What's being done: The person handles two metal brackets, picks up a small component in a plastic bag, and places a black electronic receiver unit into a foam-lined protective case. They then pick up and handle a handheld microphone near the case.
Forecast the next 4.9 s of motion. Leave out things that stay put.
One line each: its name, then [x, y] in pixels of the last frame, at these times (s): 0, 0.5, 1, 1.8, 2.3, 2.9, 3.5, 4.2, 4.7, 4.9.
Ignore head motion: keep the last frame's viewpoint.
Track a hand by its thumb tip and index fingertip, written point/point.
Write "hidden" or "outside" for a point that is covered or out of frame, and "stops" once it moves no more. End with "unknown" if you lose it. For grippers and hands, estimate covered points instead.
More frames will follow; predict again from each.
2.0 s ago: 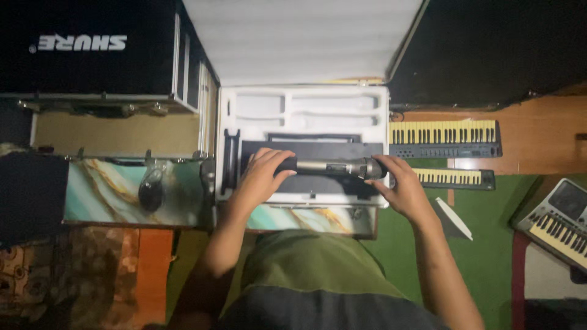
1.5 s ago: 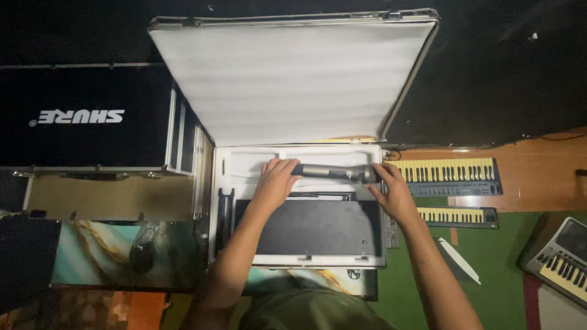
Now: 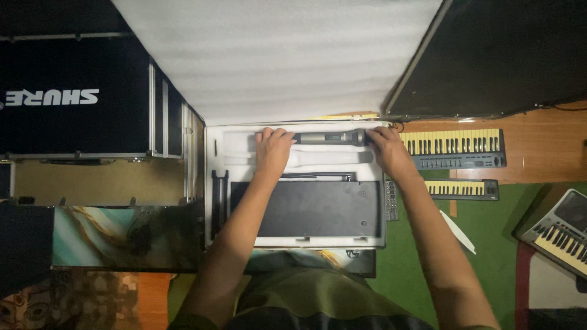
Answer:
silver and black handheld microphone: [202, 238] [202, 238] [202, 238] [202, 238] [202, 238] [202, 238] [206, 241] [207, 240] [176, 273] [166, 296]
left hand: [296, 142]/[294, 135] [297, 153]/[292, 142] [278, 323]/[268, 286] outside outside [163, 304]/[143, 283] [207, 265]/[191, 253] [207, 263]/[191, 249] [171, 316]/[155, 294] outside/[134, 324]
right hand: [373, 146]/[368, 131] [375, 160]/[378, 138] [403, 302]/[414, 267] outside/[245, 308] outside [172, 277]/[172, 256] [191, 231]/[196, 203] [191, 232]/[198, 205] [153, 272]/[160, 248] [149, 300]/[152, 276]

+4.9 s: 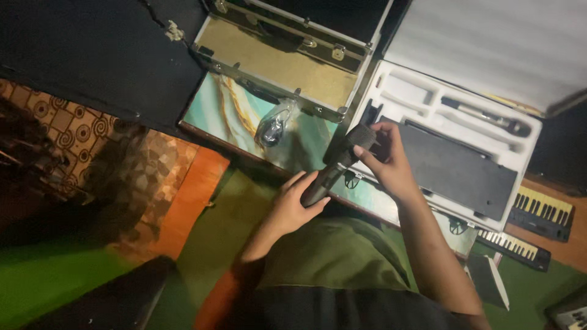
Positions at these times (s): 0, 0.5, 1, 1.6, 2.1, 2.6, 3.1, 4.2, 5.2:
silver and black handheld microphone: [337, 166] [351, 187] [423, 200] [527, 207] [516, 198] [499, 193] [491, 185] [501, 183] [496, 129]
left hand: [326, 200]/[315, 172] [333, 218]/[329, 188] [395, 206]/[398, 182] [506, 205]/[507, 181] [526, 210]/[513, 198] [527, 194]/[517, 182] [492, 166]/[474, 147] [474, 180]/[478, 153] [466, 122]/[477, 101]
right hand: [357, 149]/[371, 129] [377, 179]/[397, 160] [464, 218]/[482, 201] outside [583, 195]/[576, 181] [530, 183]/[521, 168] [522, 219]/[514, 202] [541, 210]/[550, 192] [529, 146]/[537, 133]

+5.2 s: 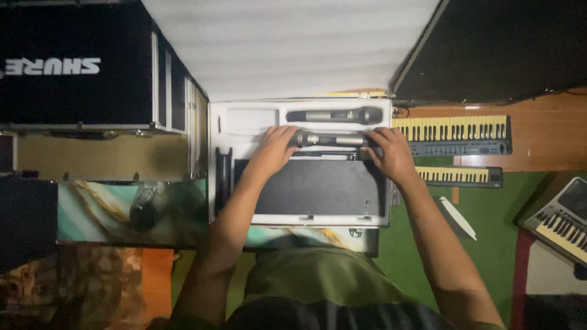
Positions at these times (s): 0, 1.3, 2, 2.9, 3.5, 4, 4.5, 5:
left hand: [297, 150]/[296, 126] [302, 149]/[293, 132] [309, 206]/[296, 172] outside outside outside outside [12, 286]/[1, 261]
right hand: [365, 149]/[366, 134] [353, 154]/[360, 136] [377, 198]/[389, 171] [324, 324]/[320, 291] outside outside [61, 316]/[43, 289] [79, 272]/[79, 242]

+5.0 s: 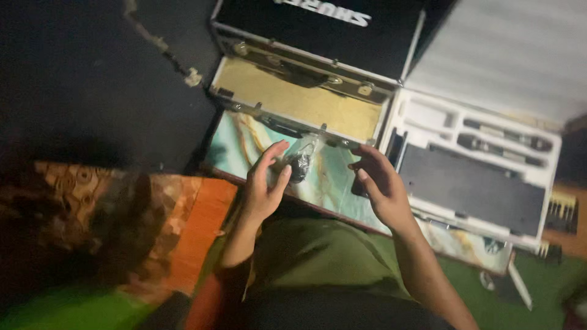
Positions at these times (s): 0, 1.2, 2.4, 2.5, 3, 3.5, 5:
black component in a clear plastic bag: [300, 161] [299, 163] [322, 170] [324, 172] [331, 179] [351, 197] [490, 243]
left hand: [288, 167]/[283, 143] [308, 150]/[305, 146] [321, 150]/[334, 140] [323, 151]/[335, 144] [324, 157]/[333, 161] [352, 174]/[357, 178] [458, 226]/[464, 198]
right hand: [359, 173]/[360, 149] [310, 154]/[313, 154] [341, 161]/[347, 149] [343, 162]/[347, 153] [358, 158]/[356, 176] [372, 185]/[369, 168] [488, 265]/[505, 258]

